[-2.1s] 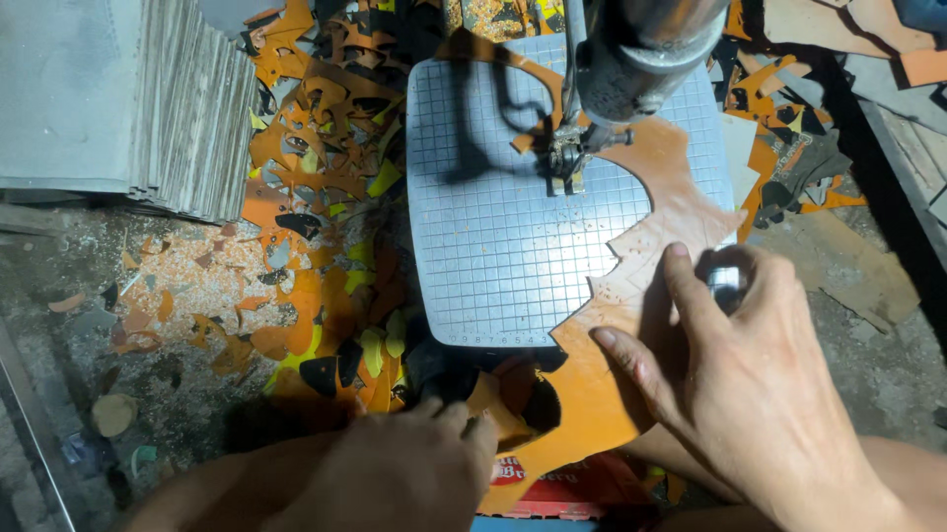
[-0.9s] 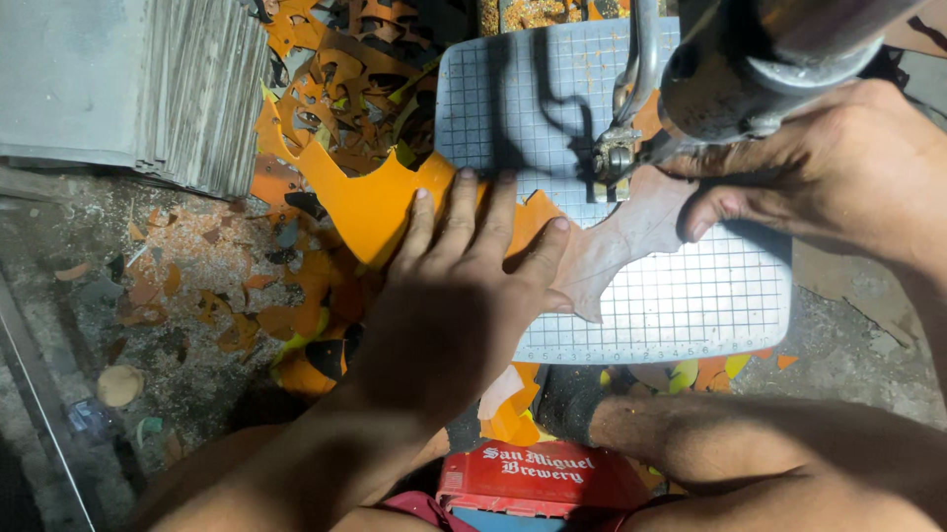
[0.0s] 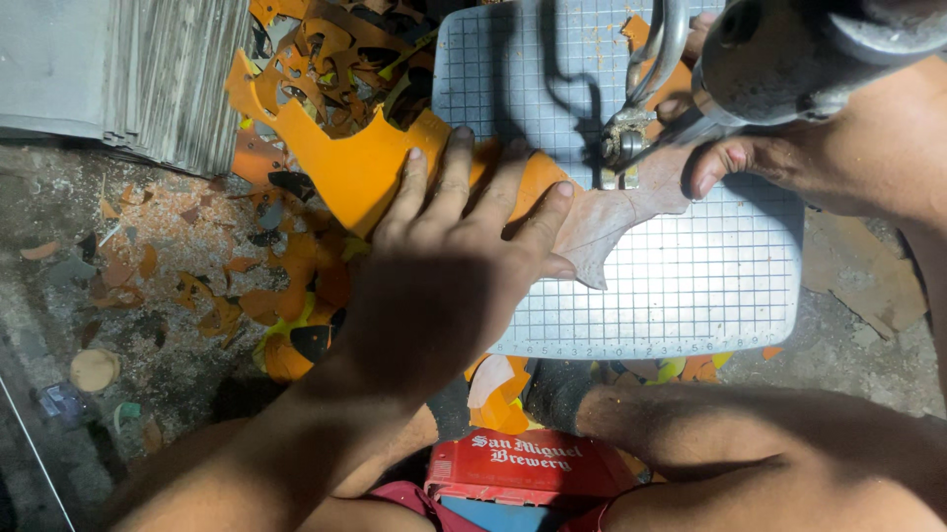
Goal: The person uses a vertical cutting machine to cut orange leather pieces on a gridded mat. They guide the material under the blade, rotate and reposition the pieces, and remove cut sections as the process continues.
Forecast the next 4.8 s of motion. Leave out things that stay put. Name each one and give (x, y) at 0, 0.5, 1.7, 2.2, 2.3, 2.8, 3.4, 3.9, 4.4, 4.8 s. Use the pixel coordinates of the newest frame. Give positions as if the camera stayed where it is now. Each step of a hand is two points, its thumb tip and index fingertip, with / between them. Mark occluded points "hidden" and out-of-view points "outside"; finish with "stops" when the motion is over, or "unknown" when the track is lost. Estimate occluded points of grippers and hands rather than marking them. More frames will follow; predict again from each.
large orange leather sheet: (518, 199) (533, 148) (577, 82) (615, 50) (635, 47) (769, 130) (743, 135) (661, 164) (668, 142) (673, 131)
left hand: (573, 280)/(563, 188) (515, 194)/(564, 156) (517, 72)/(524, 46) (547, 254)/(530, 208) (560, 278)/(555, 209) (594, 334)/(585, 216) (620, 350)/(597, 223) (641, 305)/(596, 193) (642, 266)/(598, 158) (608, 226)/(598, 134)
right hand: (689, 193)/(682, 86) (684, 199)/(708, 148) (703, 213)/(720, 141) (665, 236)/(744, 170) (678, 261)/(733, 201) (716, 403)/(690, 312) (746, 344)/(701, 279) (763, 314)/(711, 261) (752, 277)/(705, 231) (752, 255)/(708, 209)

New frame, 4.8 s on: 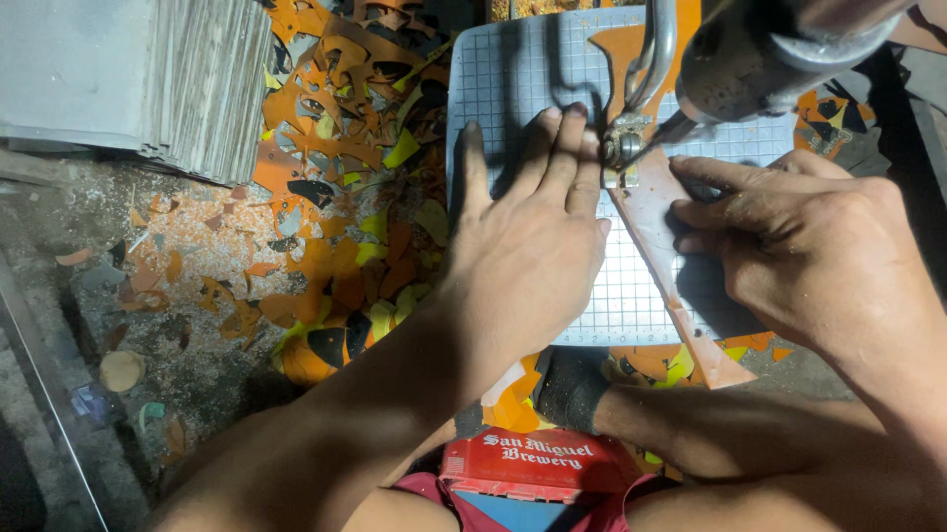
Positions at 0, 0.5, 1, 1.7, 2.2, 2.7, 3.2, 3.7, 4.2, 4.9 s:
large orange leather sheet: (651, 133) (660, 119) (669, 116) (854, 69) (850, 80) (869, 96) (898, 107) (848, 248) (824, 384) (719, 412)
left hand: (594, 223)/(582, 137) (584, 196)/(586, 119) (579, 178)/(585, 109) (616, 218)/(576, 188) (609, 263)/(582, 254) (602, 226)/(586, 228) (585, 216)/(582, 196) (587, 191)/(577, 183) (549, 169)/(572, 160) (580, 119)/(583, 106)
right hand: (727, 248)/(685, 205) (716, 239)/(679, 199) (694, 217)/(678, 187) (670, 204)/(675, 181) (651, 203)/(667, 172) (655, 198)/(669, 163) (682, 174)/(672, 130) (671, 165)/(678, 135) (675, 209)/(709, 171) (664, 235)/(681, 198)

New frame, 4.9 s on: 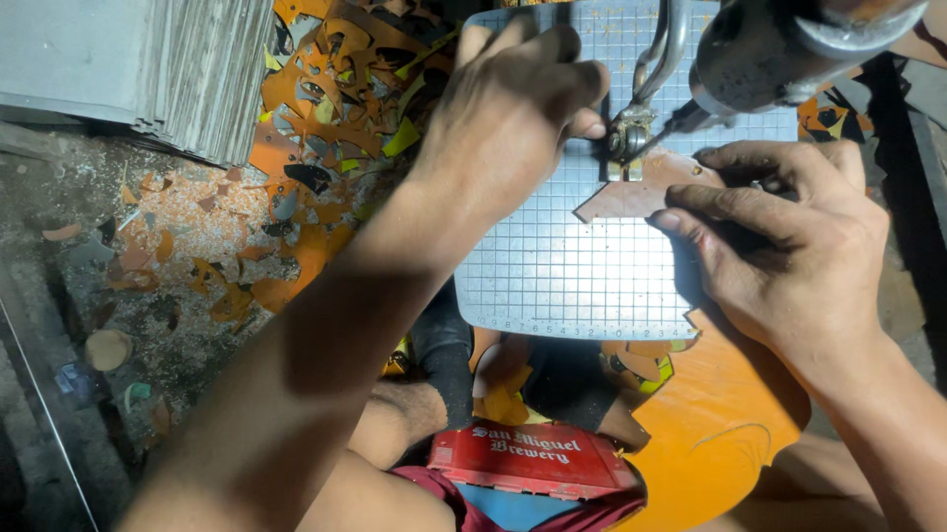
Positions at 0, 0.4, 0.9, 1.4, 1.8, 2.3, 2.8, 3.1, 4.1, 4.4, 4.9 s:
large orange leather sheet: (718, 406) (708, 390) (718, 368) (792, 305) (835, 151) (833, 146) (815, 128) (676, 81) (538, 128) (532, 119) (538, 59)
left hand: (591, 106)/(594, 92) (563, 49)/(585, 55) (598, 7)/(590, 44) (576, 30)/(566, 6) (481, 125)/(505, 93) (533, 350)/(523, 299) (549, 368)/(508, 272) outside/(672, 424) (547, 295)/(564, 235) (546, 227)/(576, 201) (528, 158)/(552, 137)
right hand: (671, 227)/(689, 189) (672, 201)/(695, 175) (674, 177)/(700, 139) (742, 109)/(723, 46) (760, 368)/(738, 309) (651, 508)/(623, 467) (700, 465)/(698, 425) (718, 411)/(726, 357) (768, 296)/(768, 243) (721, 281)/(698, 241) (696, 270)/(678, 225)

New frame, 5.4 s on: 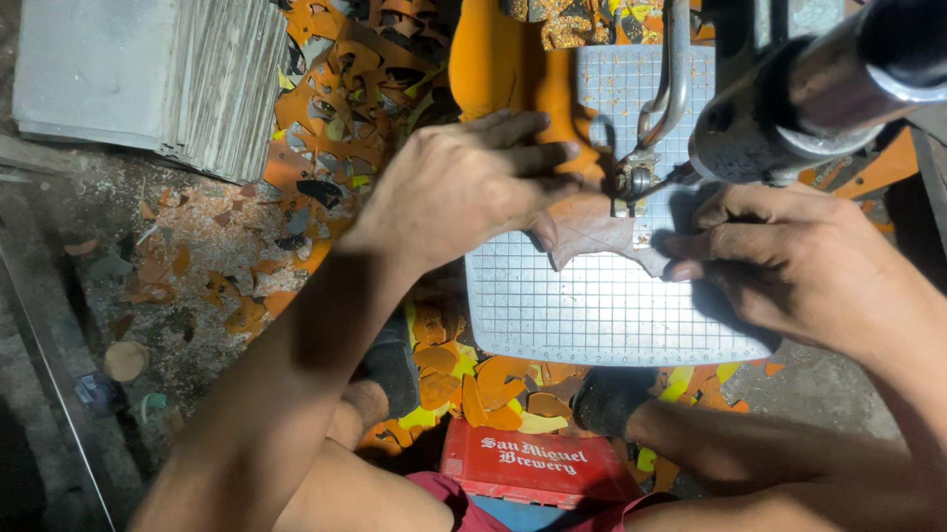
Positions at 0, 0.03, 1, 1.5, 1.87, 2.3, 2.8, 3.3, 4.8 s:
large orange leather sheet: (525, 89) (525, 85) (587, 92) (599, 93) (603, 96) (583, 103) (561, 111) (539, 90) (459, 131)
left hand: (544, 186)/(582, 182) (542, 185)/(580, 177) (540, 134)/(562, 100) (541, 125)/(554, 93) (541, 131)/(556, 96) (523, 133)/(541, 96) (526, 157)/(545, 119) (532, 184)/(534, 154) (571, 234)/(561, 173)
right hand: (714, 282)/(701, 252) (712, 284)/(699, 252) (651, 305)/(633, 268) (639, 305)/(633, 272) (642, 295)/(638, 266) (669, 273)/(666, 243) (682, 250)/(679, 223) (703, 233)/(694, 205) (738, 156)/(731, 110)

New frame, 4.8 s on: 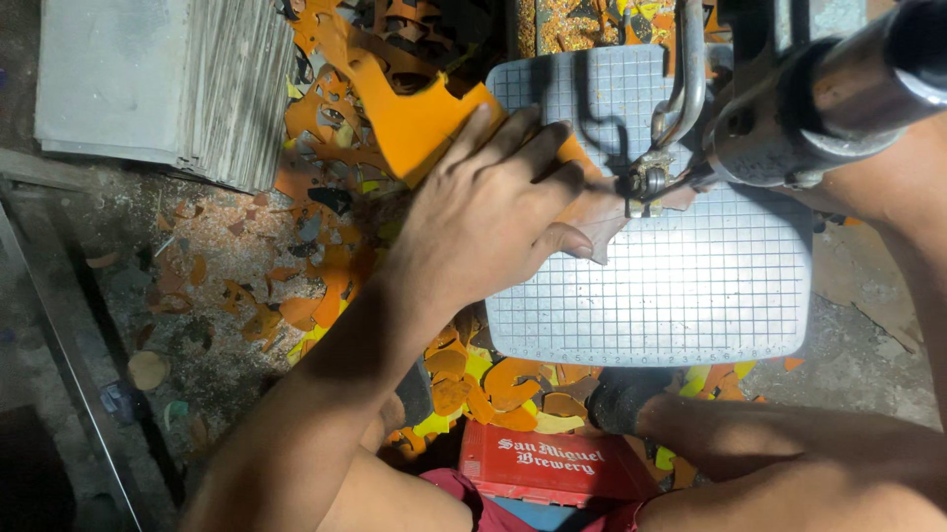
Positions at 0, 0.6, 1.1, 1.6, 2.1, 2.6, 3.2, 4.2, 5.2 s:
large orange leather sheet: (466, 140) (459, 191) (534, 307) (574, 343) (592, 331) (595, 320) (585, 318) (582, 298) (563, 289)
left hand: (583, 244)/(571, 183) (617, 229)/(599, 175) (629, 338)/(587, 248) (578, 446)/(582, 333) (603, 435)/(592, 338) (611, 422)/(599, 331) (611, 413)/(597, 321) (631, 390)/(609, 305) (622, 429)/(621, 324)
right hand: (752, 159)/(744, 113) (731, 187)/(705, 152) (759, 308)/(722, 254) (708, 326)/(681, 281) (687, 314)/(680, 276) (686, 297)/(683, 265) (683, 281)/(697, 257) (688, 259)/(705, 227) (699, 235)/(708, 212)

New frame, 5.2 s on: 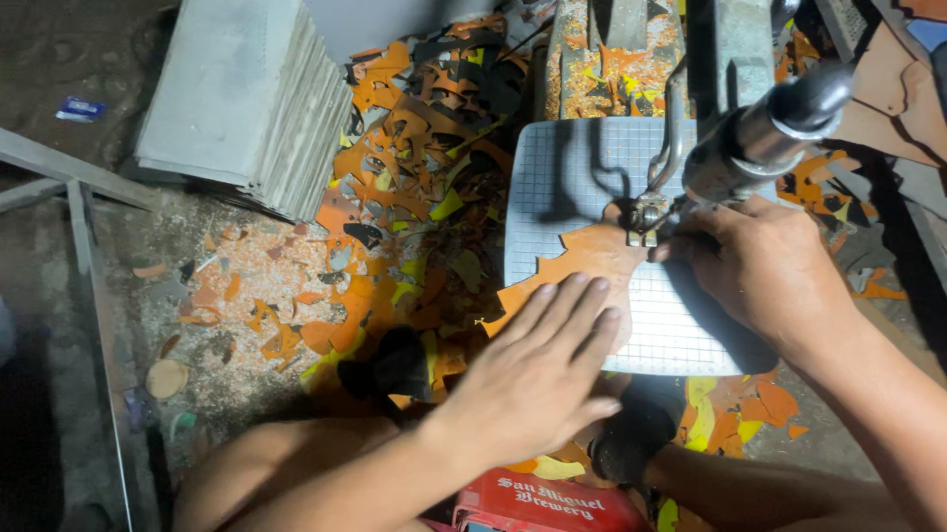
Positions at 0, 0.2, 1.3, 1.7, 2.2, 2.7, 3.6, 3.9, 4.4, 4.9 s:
large orange leather sheet: (562, 288) (575, 295) (593, 283) (597, 278) (609, 271) (611, 297) (621, 292) (628, 285) (647, 282) (650, 284)
left hand: (612, 406)/(609, 312) (527, 431)/(567, 342) (602, 389)/(609, 311) (624, 382)/(620, 303) (656, 378)/(620, 284) (560, 362)/(568, 304) (593, 362)/(578, 295) (616, 359)/(594, 300) (659, 362)/(622, 307) (623, 341)/(625, 315)
right hand: (676, 247)/(682, 228) (673, 247)/(675, 230) (690, 210)/(686, 187) (699, 200)/(694, 178) (686, 234)/(689, 207) (654, 382)/(668, 294) (658, 371)/(682, 274) (685, 370)/(695, 270) (671, 397)/(691, 322) (724, 375)/(706, 299)

